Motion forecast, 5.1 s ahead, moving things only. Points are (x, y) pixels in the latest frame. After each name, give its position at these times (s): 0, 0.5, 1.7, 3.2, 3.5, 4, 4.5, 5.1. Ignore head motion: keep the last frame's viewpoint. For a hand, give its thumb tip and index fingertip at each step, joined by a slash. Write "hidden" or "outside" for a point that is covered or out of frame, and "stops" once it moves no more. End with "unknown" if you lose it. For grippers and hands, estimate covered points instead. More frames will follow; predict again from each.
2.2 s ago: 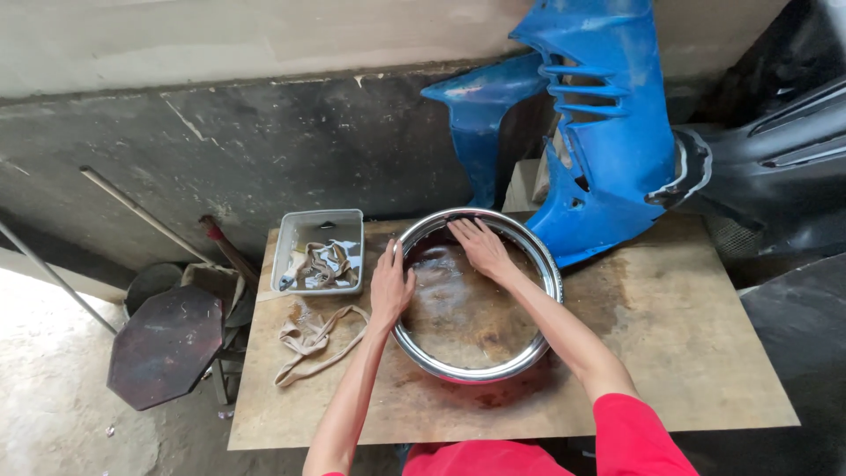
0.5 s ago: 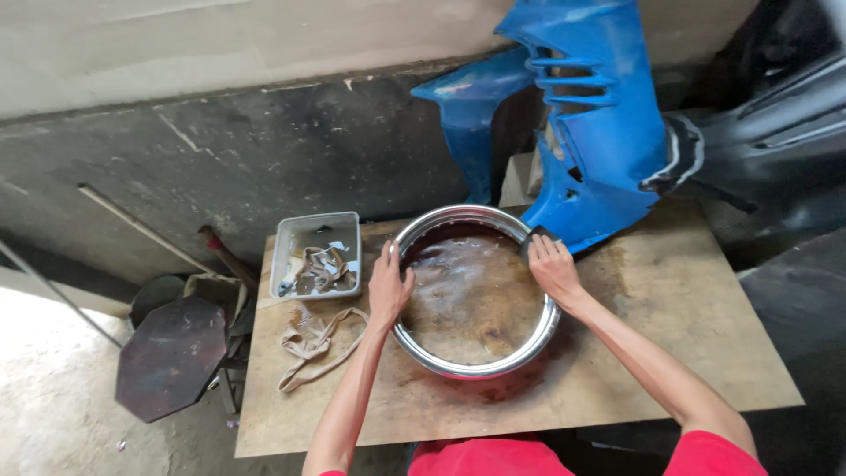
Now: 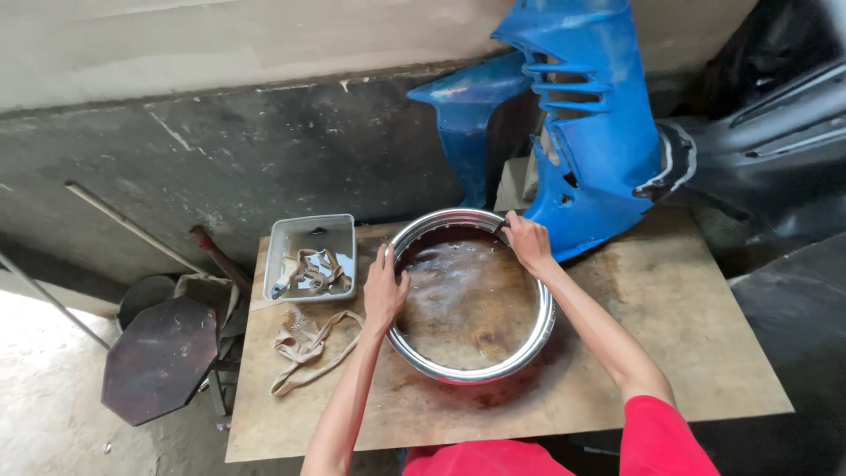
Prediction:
dark sandpaper piece: (502, 229) (472, 218) (533, 263) (526, 247) (503, 230) (511, 230) (506, 244) (502, 245)
left hand: (404, 276)/(391, 245) (402, 278)/(390, 247) (394, 279)/(408, 234) (396, 280)/(397, 248) (386, 284)/(396, 247) (389, 280)/(397, 250) stops
right hand: (504, 231)/(510, 220) (476, 223)/(472, 209) (535, 269)/(547, 268) (529, 254)/(532, 235) (508, 234)/(507, 220) (507, 226)/(503, 221) (515, 263)/(508, 245) (506, 262)/(511, 240)

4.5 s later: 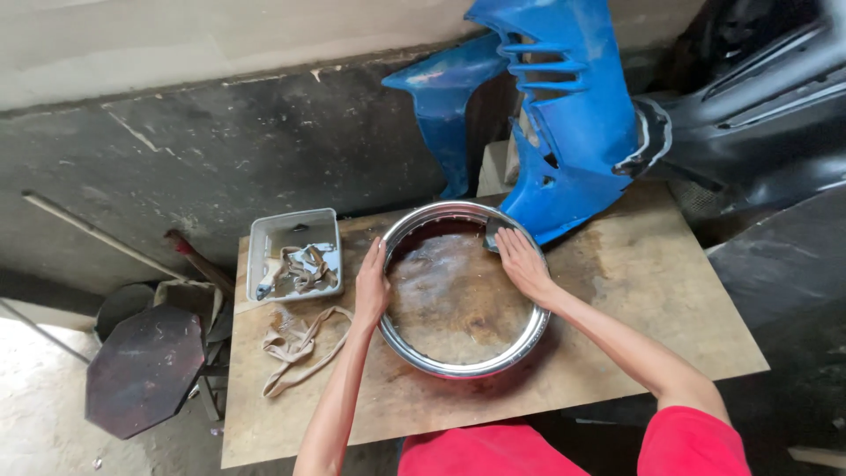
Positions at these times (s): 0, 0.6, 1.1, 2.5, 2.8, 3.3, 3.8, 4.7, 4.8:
dark sandpaper piece: (494, 233) (490, 233) (468, 221) (461, 224) (500, 243) (458, 219) (519, 252) (476, 223) (494, 237)
right hand: (504, 251)/(496, 234) (495, 250)/(499, 228) (476, 245)/(471, 218) (476, 247)/(462, 217) (504, 274)/(509, 241) (468, 245)/(462, 216) (525, 274)/(523, 251) (491, 251)/(482, 225) (502, 262)/(499, 234)

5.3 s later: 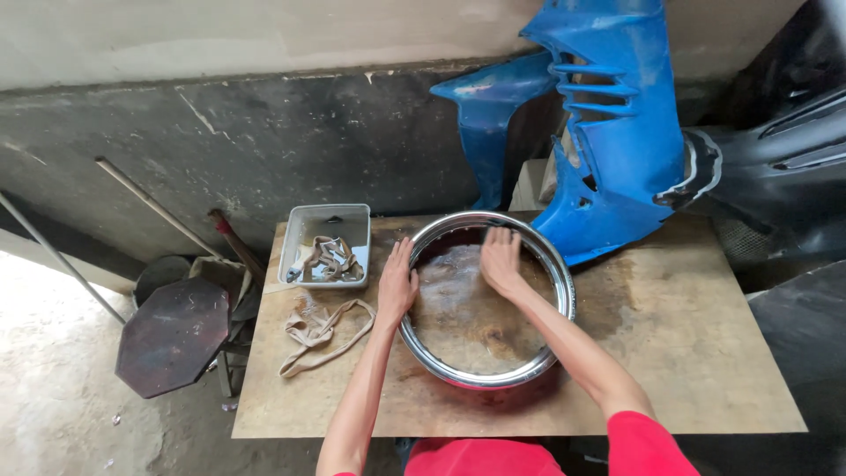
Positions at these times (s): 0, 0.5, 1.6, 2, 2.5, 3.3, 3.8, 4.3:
dark sandpaper piece: (494, 233) (531, 254) (499, 234) (526, 242) (469, 223) (513, 235) (467, 215) (522, 227)
right hand: (490, 250)/(493, 228) (525, 271)/(536, 261) (504, 247)/(506, 231) (532, 271)/(531, 244) (485, 243)/(470, 221) (516, 232)/(513, 221) (469, 214)/(463, 205) (528, 235)/(522, 214)

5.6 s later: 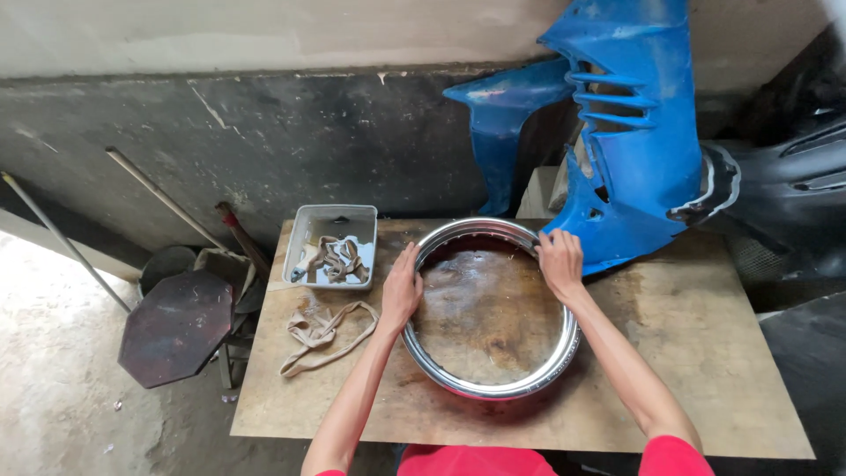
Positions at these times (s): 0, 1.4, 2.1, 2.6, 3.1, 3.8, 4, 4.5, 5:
dark sandpaper piece: (539, 242) (520, 235) (512, 232) (544, 251) (554, 260) (521, 235) (544, 244) (487, 209) (541, 242)
left hand: (416, 278)/(419, 246) (425, 291)/(416, 249) (424, 291)/(416, 251) (408, 281)/(425, 243) (421, 253)/(437, 226) (423, 286)/(422, 250) stops
right hand: (535, 249)/(540, 235) (519, 242)/(523, 232) (511, 235)/(514, 227) (543, 255)/(549, 249) (554, 265)/(561, 260) (522, 236)/(517, 227) (547, 254)/(541, 238) (487, 239)/(476, 212) (542, 278)/(541, 245)

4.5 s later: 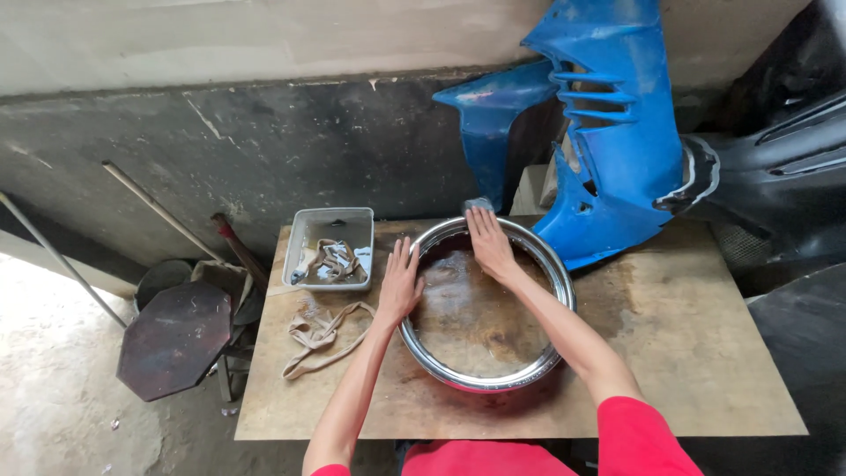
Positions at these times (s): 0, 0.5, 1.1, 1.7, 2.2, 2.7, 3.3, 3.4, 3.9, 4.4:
dark sandpaper piece: (477, 206) (532, 237) (483, 226) (532, 257) (491, 231) (539, 263) (469, 236) (465, 234) (525, 255) (466, 233)
right hand: (479, 235)/(467, 210) (533, 272)/(531, 240) (491, 249)/(477, 226) (531, 282)/(534, 254) (480, 246)/(481, 221) (533, 282)/(543, 273) (483, 254)/(469, 228) (479, 252)/(462, 227) (527, 267)/(531, 249) (474, 250)/(461, 228)

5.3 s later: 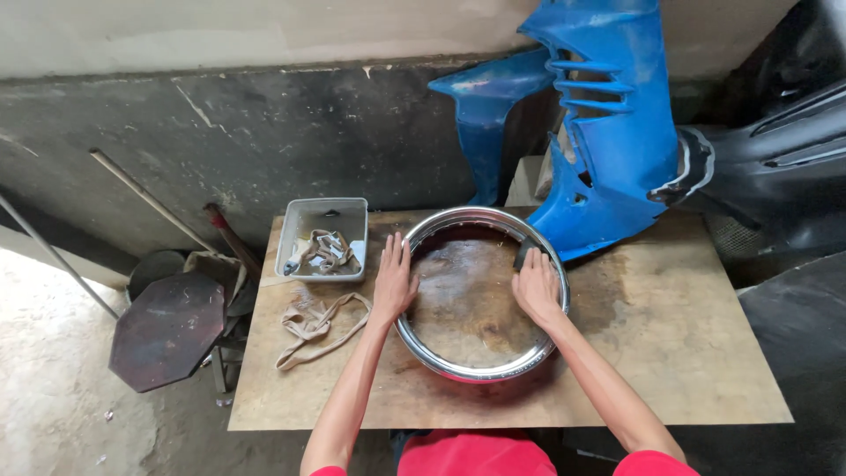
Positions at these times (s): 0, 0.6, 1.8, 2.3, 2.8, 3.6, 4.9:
dark sandpaper piece: (525, 253) (448, 232) (473, 221) (473, 225) (509, 233) (471, 225) (482, 227)
right hand: (517, 278)/(533, 250) (451, 247)/(445, 225) (466, 242)/(467, 218) (474, 249)/(468, 219) (507, 260)/(514, 232) (473, 238)/(469, 217) (479, 247)/(488, 219)

